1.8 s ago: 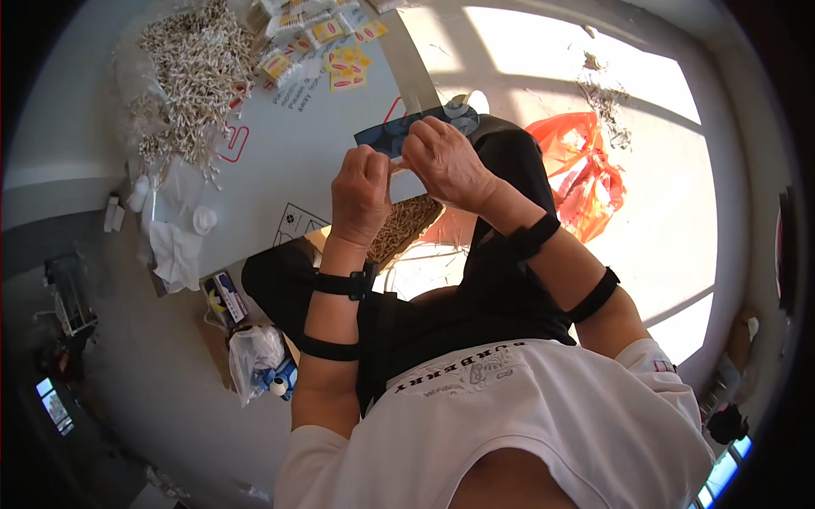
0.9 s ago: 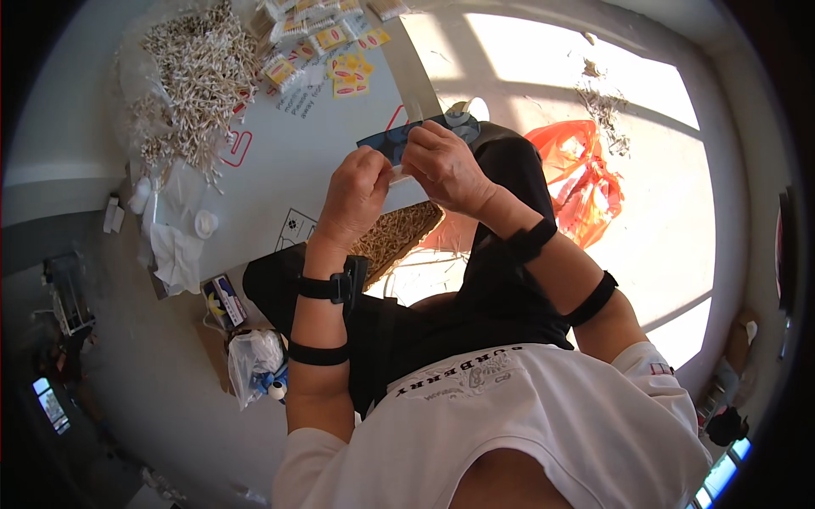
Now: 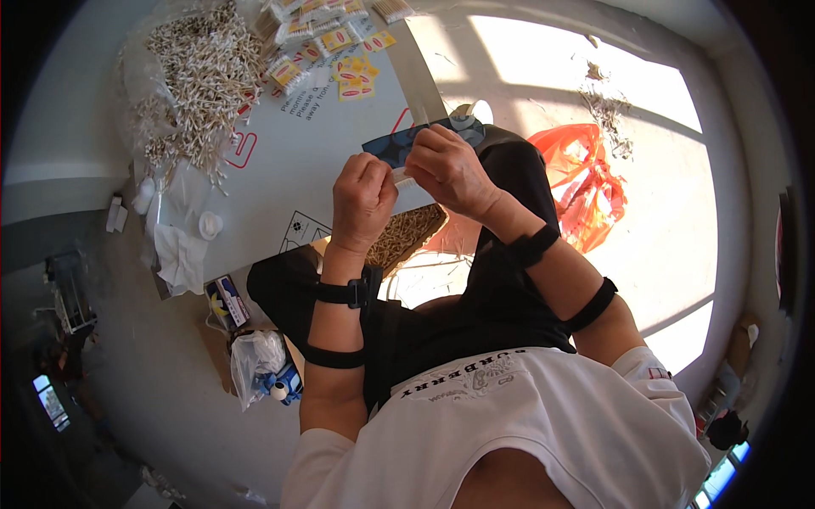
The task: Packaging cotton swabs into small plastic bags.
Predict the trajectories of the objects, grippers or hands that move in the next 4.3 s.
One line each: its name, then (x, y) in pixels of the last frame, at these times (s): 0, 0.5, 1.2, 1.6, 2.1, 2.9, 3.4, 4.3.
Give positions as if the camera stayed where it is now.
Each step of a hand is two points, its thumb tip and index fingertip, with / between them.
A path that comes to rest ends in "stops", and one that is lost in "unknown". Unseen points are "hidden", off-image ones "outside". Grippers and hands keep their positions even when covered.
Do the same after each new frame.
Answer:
small clear bag of cotton swabs with yellow label: (401, 179) (408, 174) (406, 178) (410, 187) (412, 188) (437, 230) (440, 256) (437, 259)
left hand: (386, 175)/(385, 176) (389, 175)/(390, 177) (389, 181)/(392, 178) (397, 177)/(399, 175) (392, 196)/(389, 197) (459, 258)/(429, 205) (468, 272)/(452, 241) (462, 275)/(451, 250)
right hand: (411, 171)/(417, 168) (429, 168)/(431, 164) (413, 182)/(413, 174) (420, 178)/(421, 173) (459, 156)/(458, 174) (438, 248)/(425, 230) (438, 257)/(423, 239) (435, 260)/(421, 240)

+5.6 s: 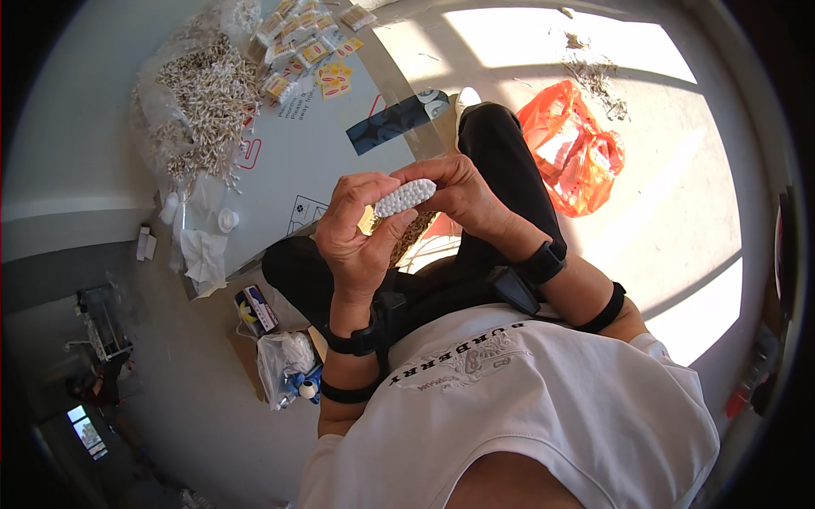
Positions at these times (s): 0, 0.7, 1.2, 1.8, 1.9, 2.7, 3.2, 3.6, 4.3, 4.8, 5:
left hand: (413, 212)/(393, 187) (394, 215)/(392, 185) (398, 213)/(395, 181) stops
right hand: (409, 208)/(391, 186) (407, 207)/(393, 187) (405, 212)/(388, 193) (402, 214)/(390, 197) (402, 214)/(390, 197) (401, 213)/(390, 198) (403, 215)/(390, 199) (400, 214)/(390, 198) (399, 222)/(389, 208) (403, 229)/(388, 213) (403, 231)/(387, 213)

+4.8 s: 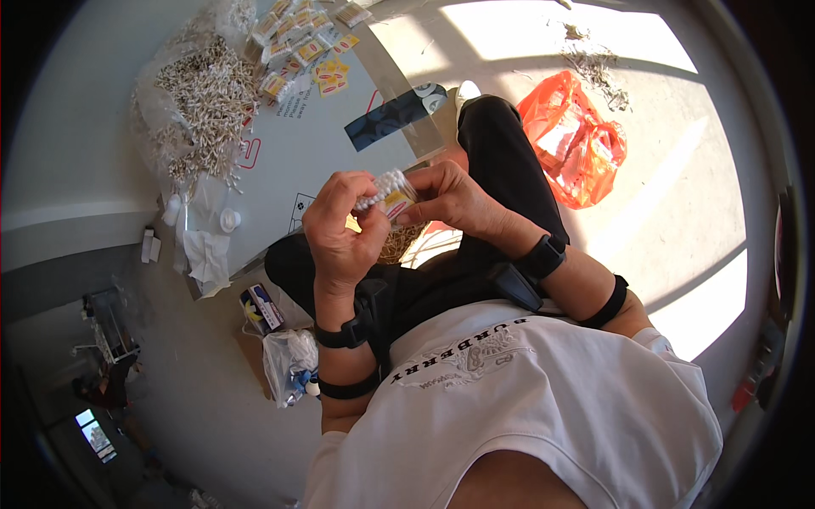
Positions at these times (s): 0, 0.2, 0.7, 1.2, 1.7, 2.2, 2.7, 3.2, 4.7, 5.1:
left hand: (375, 204)/(371, 190) (372, 205)/(368, 191) (369, 202)/(369, 190) (361, 199)/(358, 187) (364, 194)/(363, 185) (378, 191)/(370, 181) (396, 193)/(387, 175) (422, 196)/(406, 180) (407, 194)/(386, 174) (409, 196)/(390, 179)
right hand: (402, 224)/(387, 208) (403, 225)/(386, 208) (401, 225)/(387, 209) (400, 227)/(385, 206) (400, 226)/(388, 208) (401, 221)/(391, 204) (403, 214)/(393, 195) (408, 206)/(391, 181) stops

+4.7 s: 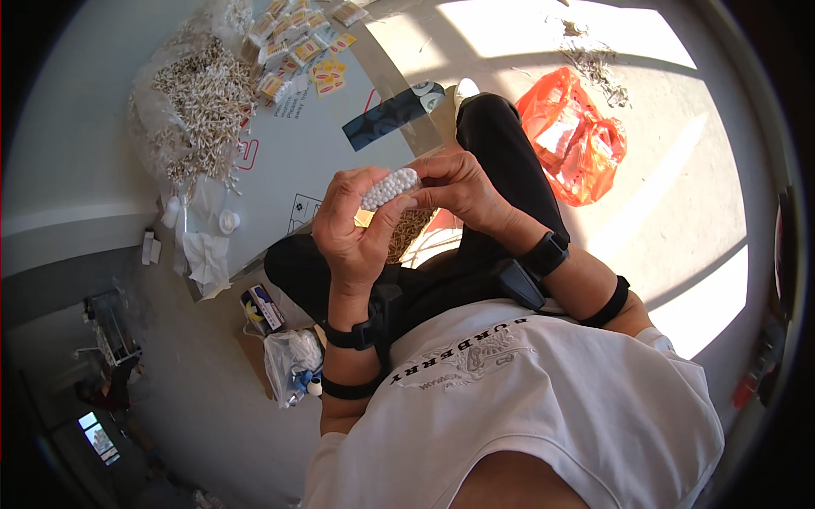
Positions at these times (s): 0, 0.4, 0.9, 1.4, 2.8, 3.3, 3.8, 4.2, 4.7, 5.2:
small clear bag of cotton swabs with yellow label: (390, 190) (395, 191) (397, 189) (399, 188) (398, 184) (399, 188) (404, 189) stops
left hand: (405, 194)/(384, 174) (407, 196)/(388, 180) (410, 196)/(390, 174) (408, 194)/(390, 175) (413, 194)/(392, 171) (421, 191)/(402, 176) (430, 191)/(411, 172) (419, 196)/(397, 176) (433, 194)/(415, 171) (436, 193)/(414, 169)

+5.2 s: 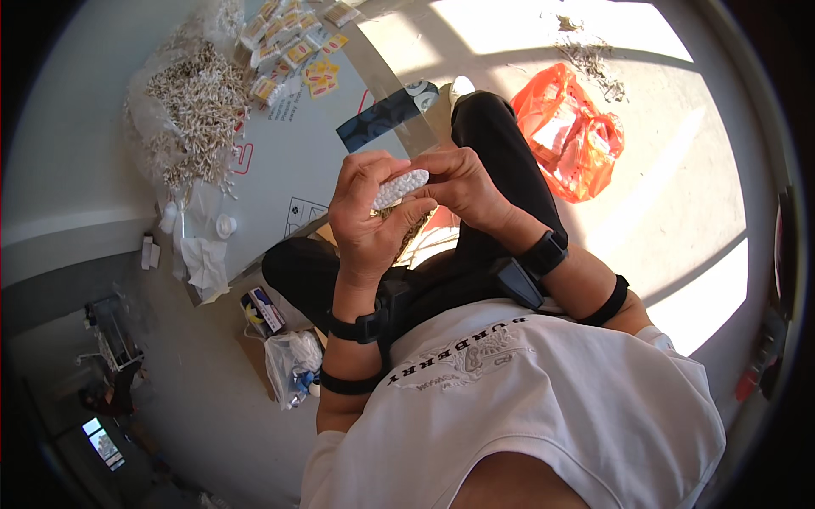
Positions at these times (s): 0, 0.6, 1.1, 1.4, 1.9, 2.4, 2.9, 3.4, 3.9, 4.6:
left hand: (430, 195)/(407, 172) (406, 199)/(398, 171) (406, 194)/(395, 169) (431, 192)/(412, 170) (420, 202)/(400, 179) (406, 197)/(391, 173) (418, 195)/(411, 188) (415, 194)/(412, 195) (404, 189)/(402, 188) (391, 193)/(384, 185)
right hand: (404, 197)/(395, 182) (406, 197)/(398, 184) (405, 198)/(396, 187) (406, 200)/(402, 194) (405, 200)/(397, 185) (408, 206)/(392, 170) (391, 189)/(414, 166) (401, 160)/(432, 175) (401, 177)/(433, 179) (391, 180)/(407, 157)

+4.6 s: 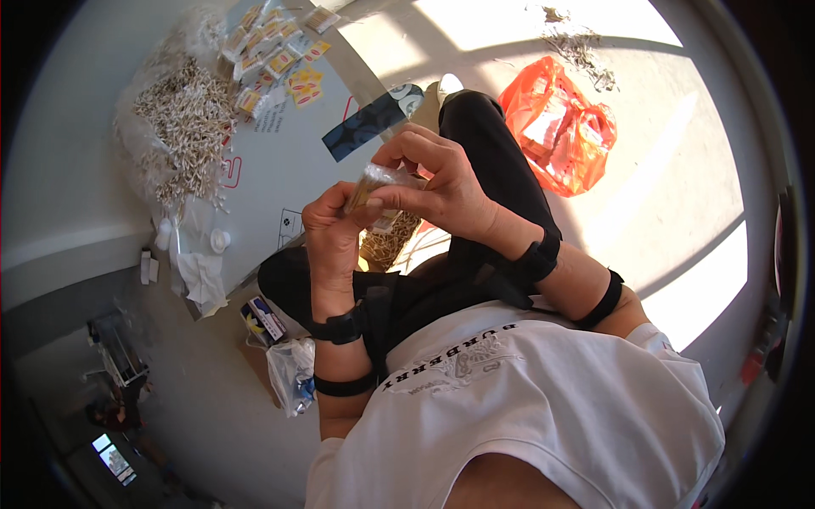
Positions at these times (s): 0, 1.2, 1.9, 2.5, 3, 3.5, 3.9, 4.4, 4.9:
small clear bag of cotton swabs with yellow label: (385, 195) (377, 201) (383, 198) (378, 196) (379, 202) (382, 199) (388, 164) (398, 167) (404, 173)
left hand: (378, 203)/(371, 195) (377, 211)/(364, 193) (383, 216)/(371, 189) (382, 206)/(364, 181) (395, 216)/(371, 185) (394, 202)/(375, 187) (375, 146)/(374, 149) (399, 94)/(369, 74) (405, 98)/(377, 76)
right hand: (375, 192)/(391, 167) (378, 218)/(389, 183) (366, 224)/(370, 181) (381, 215)/(390, 185) (397, 210)/(389, 186) (398, 209)/(396, 187) (398, 181)/(395, 196) (395, 177)/(397, 189) (400, 186)/(400, 193)

